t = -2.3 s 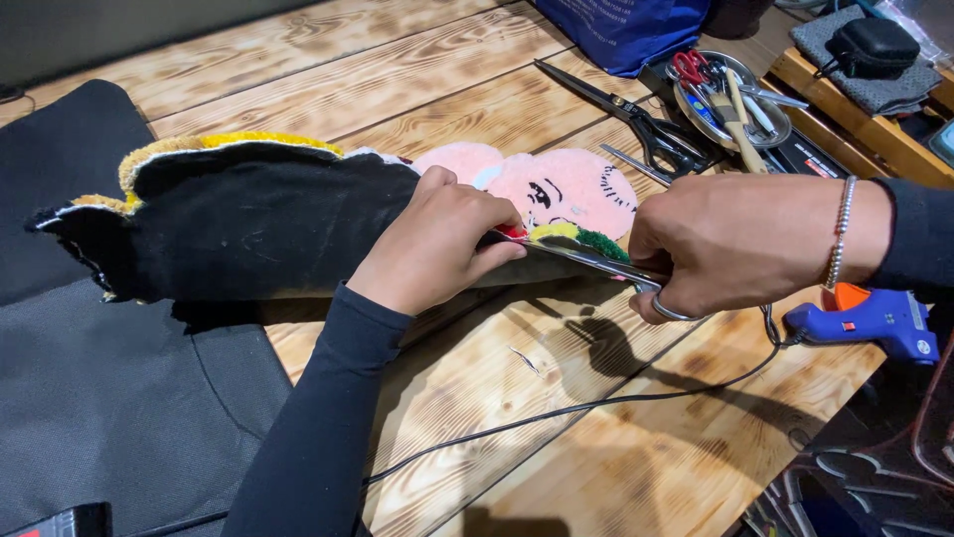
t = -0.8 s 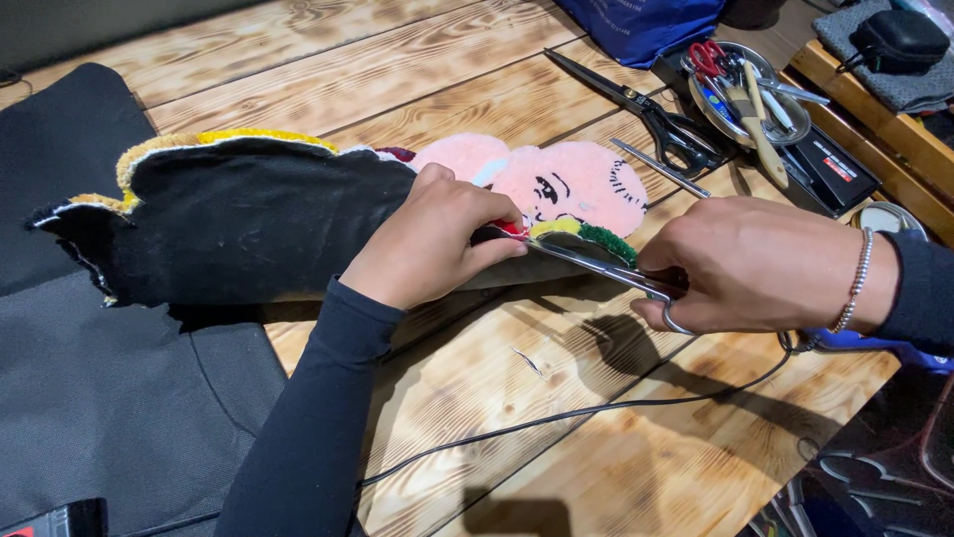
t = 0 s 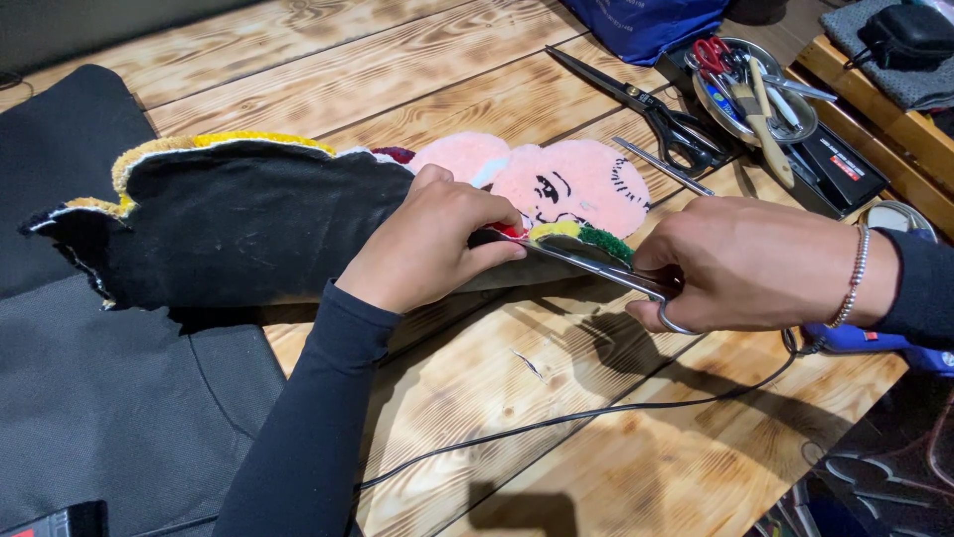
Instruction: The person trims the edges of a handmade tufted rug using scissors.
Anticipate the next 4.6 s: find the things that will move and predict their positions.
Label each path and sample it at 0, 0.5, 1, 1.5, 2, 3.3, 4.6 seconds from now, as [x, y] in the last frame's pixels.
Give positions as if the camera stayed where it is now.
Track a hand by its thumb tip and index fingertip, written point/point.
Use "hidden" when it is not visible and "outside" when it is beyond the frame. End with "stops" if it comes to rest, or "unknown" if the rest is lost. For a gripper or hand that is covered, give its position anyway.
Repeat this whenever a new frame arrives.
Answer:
silver scissors: [611, 273] [609, 265] [606, 262] [608, 265] [606, 264] [601, 264] [589, 265]
right hand: [629, 320]/[665, 301] [645, 300]/[653, 279] [651, 297]/[652, 270] [653, 294]/[658, 276] [663, 300]/[650, 269] [646, 300]/[648, 274] [622, 304]/[641, 276]

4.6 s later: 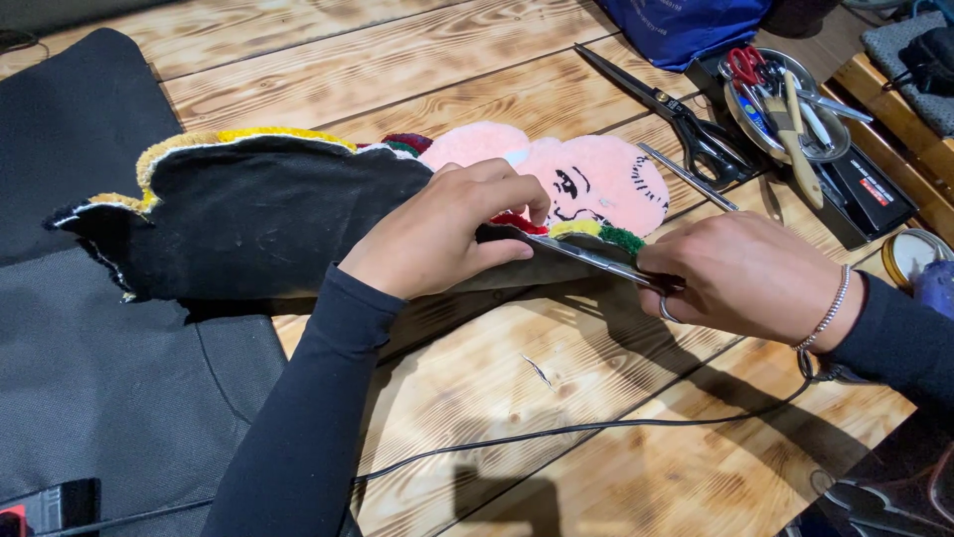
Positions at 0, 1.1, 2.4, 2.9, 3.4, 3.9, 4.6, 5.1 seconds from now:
silver scissors: [610, 265] [602, 264] [594, 267] [597, 274] [634, 251] [605, 290] [592, 282] [600, 283]
left hand: [527, 254]/[536, 217] [529, 252]/[518, 218] [526, 252]/[516, 219] [524, 252]/[514, 221] [527, 254]/[522, 190] [522, 258]/[510, 218] [522, 256]/[514, 212] [522, 255]/[516, 207]
right hand: [642, 307]/[663, 279] [630, 308]/[650, 279] [621, 313]/[642, 288] [621, 318]/[640, 295] [638, 306]/[724, 307] [608, 339]/[657, 325] [609, 327]/[633, 309] [607, 329]/[638, 313]

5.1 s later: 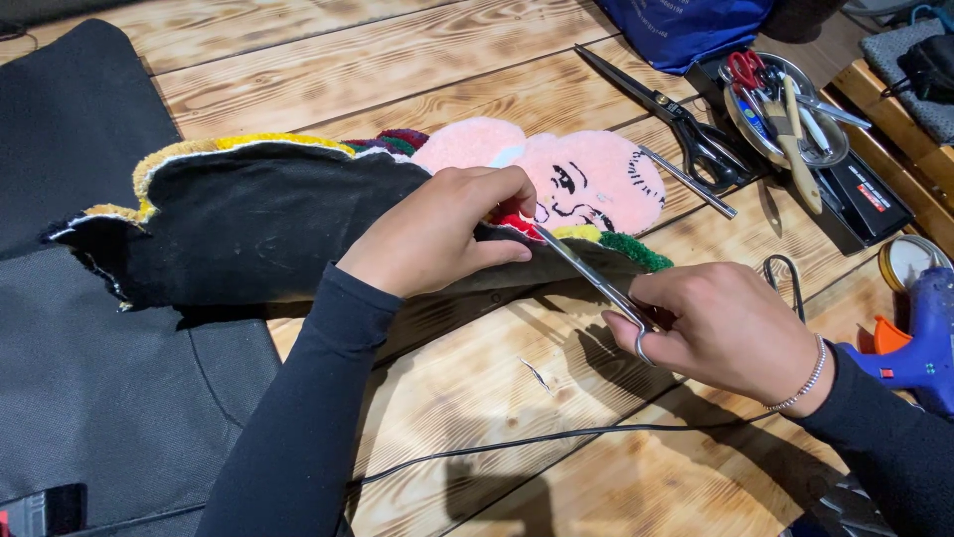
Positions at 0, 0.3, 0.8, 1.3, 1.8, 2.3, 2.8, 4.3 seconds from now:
silver scissors: [602, 285] [596, 287] [589, 287] [592, 286] [586, 286] [583, 283] stops
right hand: [609, 332]/[640, 316] [608, 335]/[629, 316] [603, 333]/[628, 318] [608, 328]/[631, 312] [596, 329]/[629, 314] [601, 323]/[622, 310] [598, 322]/[621, 314] [587, 320]/[614, 313]

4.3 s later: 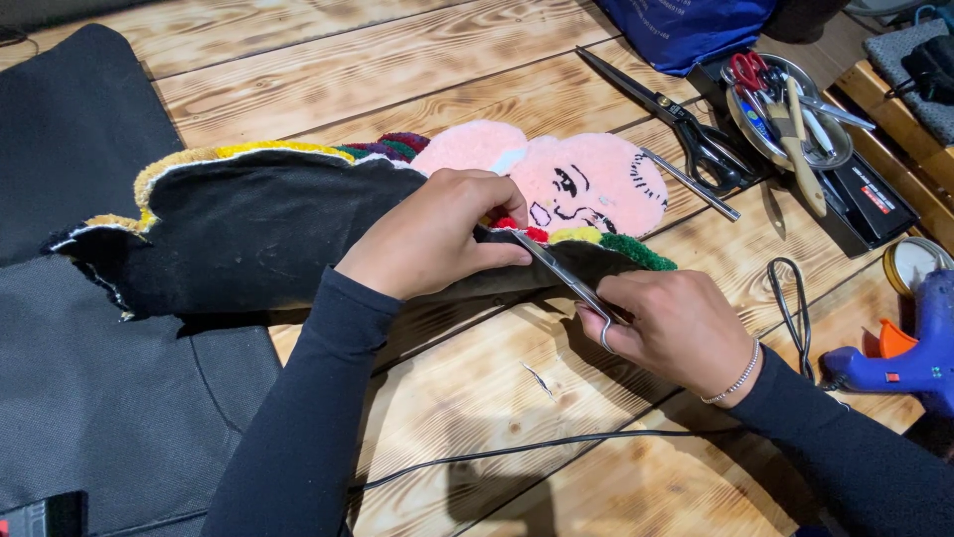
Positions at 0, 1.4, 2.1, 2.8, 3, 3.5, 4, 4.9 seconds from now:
silver scissors: [574, 283] [610, 204] [636, 230] [609, 205] [609, 205] [615, 211] stops
left hand: [526, 259]/[514, 222] [510, 259]/[505, 200] [495, 242]/[502, 205] [499, 241]/[504, 209] [499, 241]/[511, 198] [502, 242]/[507, 210] stops
right hand: [584, 322]/[611, 314] [587, 247]/[598, 225] [682, 255]/[716, 217] [672, 206]/[664, 196] [667, 208]/[656, 191] [654, 234]/[675, 211] [664, 242]/[689, 224] [659, 243]/[678, 218]

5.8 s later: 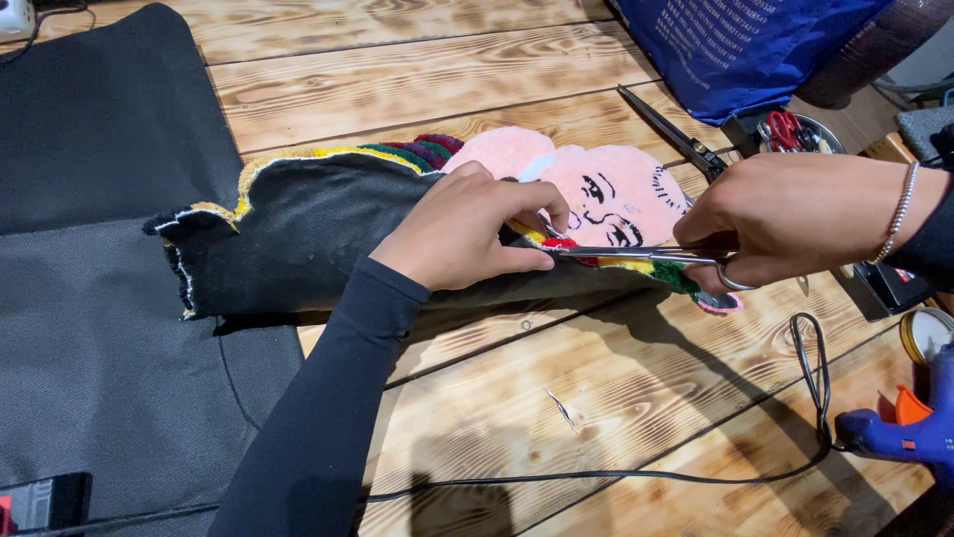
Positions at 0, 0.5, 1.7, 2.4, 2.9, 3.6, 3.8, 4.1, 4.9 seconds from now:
left hand: [551, 268]/[558, 225] [546, 267]/[545, 237] [550, 269]/[548, 237] [549, 270]/[548, 236] [550, 272]/[547, 241] [549, 271]/[547, 238] [548, 275]/[546, 242] [548, 274]/[544, 239] [546, 271]/[545, 230]
right hand: [697, 284]/[713, 259] [709, 265]/[699, 248] [719, 264]/[717, 250] [702, 279]/[712, 264] [705, 272]/[710, 261] [695, 273]/[704, 261] [694, 273]/[701, 260] [685, 279]/[709, 261] [685, 285]/[714, 273]

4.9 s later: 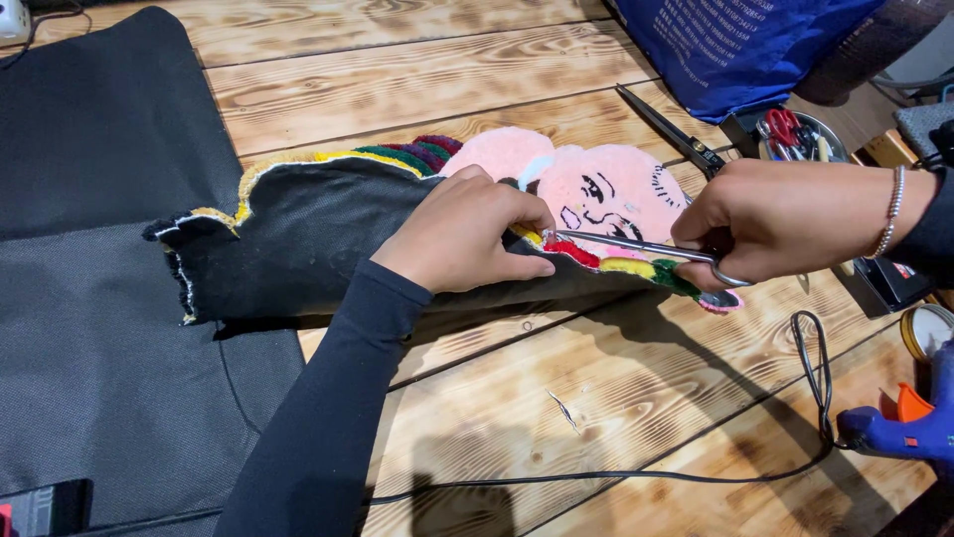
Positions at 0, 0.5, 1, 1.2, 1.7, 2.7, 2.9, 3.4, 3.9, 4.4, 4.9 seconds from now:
colorful tufted rug with black backing: [431, 234] [432, 237] [437, 236] [433, 237] [443, 244] [459, 243] stops
silver scissors: [653, 248] [675, 220] [691, 222] [686, 250] [596, 316] [594, 338] [591, 342] [606, 344] [622, 333] [630, 324] [634, 312]
left hand: [545, 269]/[543, 229] [546, 233]/[541, 227] [526, 244]/[540, 216] [522, 277]/[532, 239] [520, 252]/[516, 244] [524, 270]/[551, 232] [518, 278]/[531, 256] [525, 287]/[534, 257] [531, 285]/[542, 259] stops
right hand: [685, 282]/[713, 269] [672, 274]/[739, 226] [702, 294]/[734, 295] [684, 332]/[691, 315] [638, 381]/[643, 368] [611, 399]/[619, 366] [612, 410]/[631, 379] [618, 395]/[650, 370] [654, 393]/[665, 366] [693, 387]/[672, 346] [670, 367]/[691, 336]

